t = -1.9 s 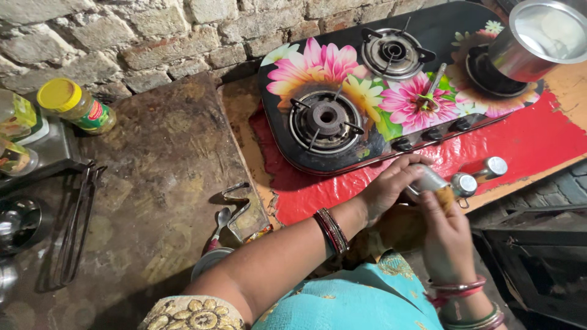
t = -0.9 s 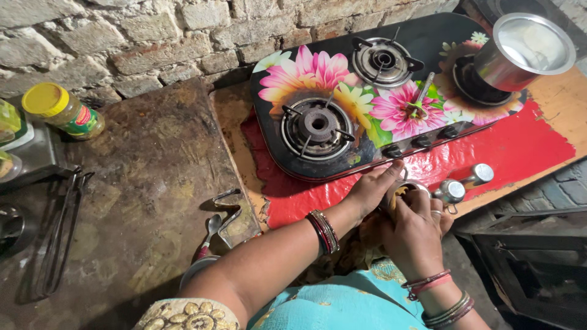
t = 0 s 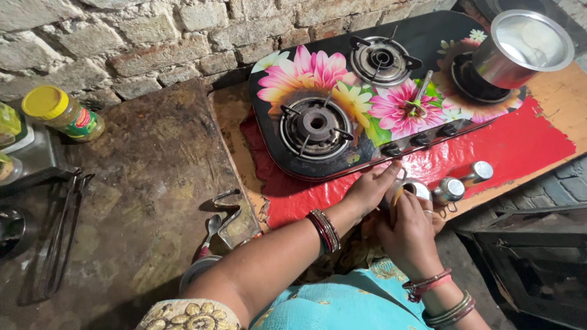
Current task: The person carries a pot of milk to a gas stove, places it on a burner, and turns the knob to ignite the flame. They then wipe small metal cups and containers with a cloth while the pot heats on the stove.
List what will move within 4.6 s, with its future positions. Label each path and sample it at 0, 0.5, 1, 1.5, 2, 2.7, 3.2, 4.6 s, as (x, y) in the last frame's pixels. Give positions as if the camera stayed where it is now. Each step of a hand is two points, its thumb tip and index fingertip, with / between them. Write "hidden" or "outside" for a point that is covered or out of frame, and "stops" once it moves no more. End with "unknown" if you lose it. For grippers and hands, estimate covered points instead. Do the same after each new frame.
mustard-brown wiping cloth: (374, 234) (371, 233) (365, 236) (380, 231) (395, 224) (406, 192) (395, 225) (397, 227)
left hand: (396, 164)/(398, 186) (398, 164)/(400, 187) (395, 166)/(393, 187) (377, 163)/(392, 177) (388, 169)/(391, 169) (395, 174)/(391, 179) (396, 178)/(392, 183) (405, 181)/(391, 172)
right hand: (381, 222)/(392, 204) (377, 222)/(386, 198) (374, 226)/(385, 201) (399, 211)/(398, 199) (424, 204)/(429, 182) (373, 220)/(402, 193) (391, 219)/(384, 203) (402, 209)/(399, 194)

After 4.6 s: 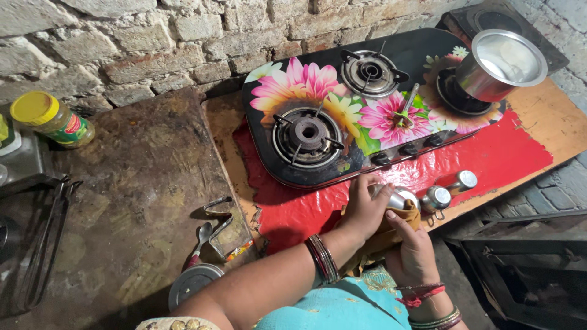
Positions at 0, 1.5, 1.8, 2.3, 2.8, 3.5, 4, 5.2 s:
small steel cup with handle: (390, 197) (393, 189) (399, 192) (401, 190) (407, 187) (392, 192) (389, 196) (345, 208)
mustard-brown wiping cloth: (387, 233) (380, 231) (386, 227) (389, 225) (392, 223) (378, 228) (359, 252) (347, 244)
left hand: (393, 189)/(381, 180) (402, 190)/(399, 175) (403, 197)/(400, 178) (410, 200)/(403, 174) (415, 199)/(408, 172) (400, 199)/(392, 177) (400, 212)/(390, 180) (352, 205)/(329, 192)
right hand: (391, 216)/(388, 201) (388, 228)/(385, 210) (380, 227)/(393, 203) (379, 230)/(392, 202) (377, 228)/(384, 206) (373, 235)/(375, 211) (367, 235)/(369, 218) (363, 254)/(369, 223)

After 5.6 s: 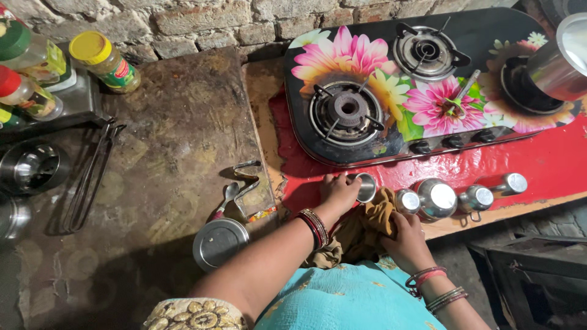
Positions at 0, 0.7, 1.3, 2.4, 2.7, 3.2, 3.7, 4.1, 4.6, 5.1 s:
small steel cup with handle: (363, 187) (352, 176) stops
rounded steel cup with handle: (407, 201) (407, 201) (413, 196) (414, 198) (420, 194) (430, 187) (424, 194) (431, 190) (443, 187) (441, 182)
mustard-brown wiping cloth: (369, 225) (380, 228) (387, 231) (417, 229) (420, 234) (413, 223) (404, 221) (393, 221) (411, 220) (417, 218)
left hand: (359, 180)/(348, 181) (399, 180)/(405, 175) (409, 209)/(421, 188) (411, 194)/(421, 187) (418, 211)/(426, 197) (440, 187)/(428, 174) (432, 183)/(430, 181) (442, 172)/(424, 185) (449, 176)/(447, 179) (444, 175)/(445, 171)
right hand: (384, 239)/(393, 211) (389, 225)/(390, 213) (405, 224)/(400, 218) (467, 222)/(445, 207) (459, 223)/(445, 216) (444, 211)/(436, 203) (439, 201)/(424, 190) (409, 207)/(414, 201) (436, 197)/(433, 190) (441, 195)/(435, 186)

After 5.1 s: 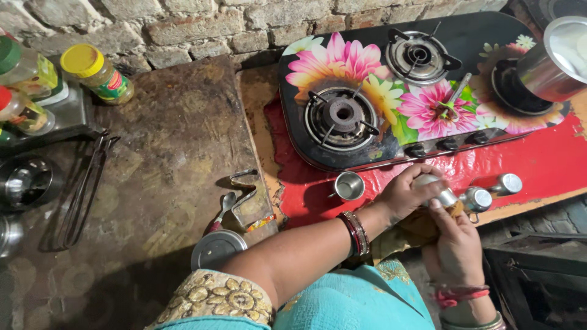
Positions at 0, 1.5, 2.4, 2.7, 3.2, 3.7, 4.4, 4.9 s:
rounded steel cup with handle: (437, 191) (437, 194) (435, 193) (436, 195) (432, 193) (421, 199) (410, 201) (415, 210)
mustard-brown wiping cloth: (415, 229) (409, 232) (402, 227) (397, 227) (399, 228) (392, 234) (399, 237) (426, 226)
left hand: (439, 184)/(441, 179) (435, 179)/(438, 176) (435, 165)/(436, 178) (441, 165)/(437, 184) (438, 169)/(437, 192) (427, 174)/(424, 188) (417, 186)/(418, 178) (427, 177)/(419, 186)
right hand: (437, 205)/(431, 196) (428, 210)/(424, 201) (407, 221)/(422, 206) (401, 229)/(422, 203) (405, 221)/(422, 206) (396, 220)/(414, 197) (413, 219)/(408, 204) (447, 202)/(440, 194)

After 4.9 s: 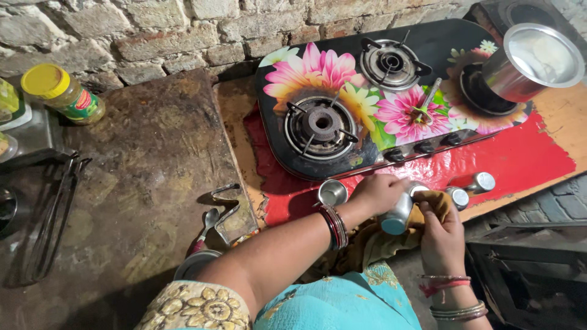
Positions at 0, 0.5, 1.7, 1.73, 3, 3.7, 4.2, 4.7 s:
rounded steel cup with handle: (397, 214) hidden (420, 198) (420, 198) (403, 205) (412, 192) (422, 186) (418, 186)
mustard-brown wiping cloth: (408, 229) (411, 196) (395, 234) (395, 235) (385, 240) (397, 230) (401, 228) (395, 230)
left hand: (406, 181)/(399, 190) (406, 171)/(397, 188) (424, 181)/(420, 182) (424, 183)/(419, 184) (419, 183)/(414, 188) (415, 169)/(408, 177) (421, 168)/(420, 169) (423, 170)/(416, 179)
right hand: (426, 204)/(419, 197) (390, 222)/(416, 193) (409, 212)/(411, 190) (404, 210)/(410, 187) (396, 222)/(419, 184) (421, 196)/(408, 186) (427, 203)/(418, 201) (410, 205)/(409, 198)

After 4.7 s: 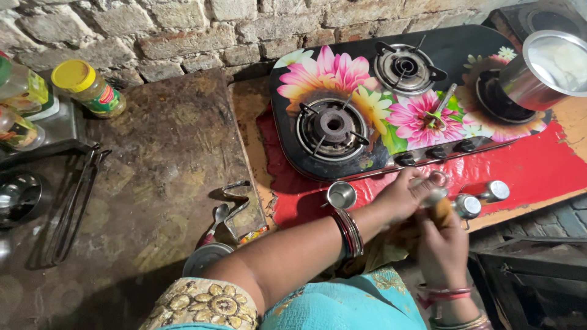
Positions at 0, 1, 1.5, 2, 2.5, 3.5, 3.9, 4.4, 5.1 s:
rounded steel cup with handle: (429, 193) (421, 200) (420, 199) (415, 205) (415, 211) (418, 212) (424, 205) stops
mustard-brown wiping cloth: (404, 237) (393, 238) (401, 238) (385, 242) (389, 242) (400, 236) (400, 238) (396, 240) (395, 243)
left hand: (435, 178)/(427, 187) (421, 172)/(425, 188) (420, 170)/(426, 183) (419, 180)/(413, 199) (418, 187)/(424, 195) (427, 191)/(421, 197) (430, 182)/(419, 195) (430, 183)/(426, 198) (426, 177)/(430, 190)
right hand: (421, 212)/(419, 205) (413, 231)/(425, 216) (435, 210)/(429, 196) (403, 238)/(410, 211) (426, 224)/(419, 205) (399, 226)/(427, 191) (410, 220)/(440, 194) (401, 222)/(429, 187) (408, 228)/(425, 192)

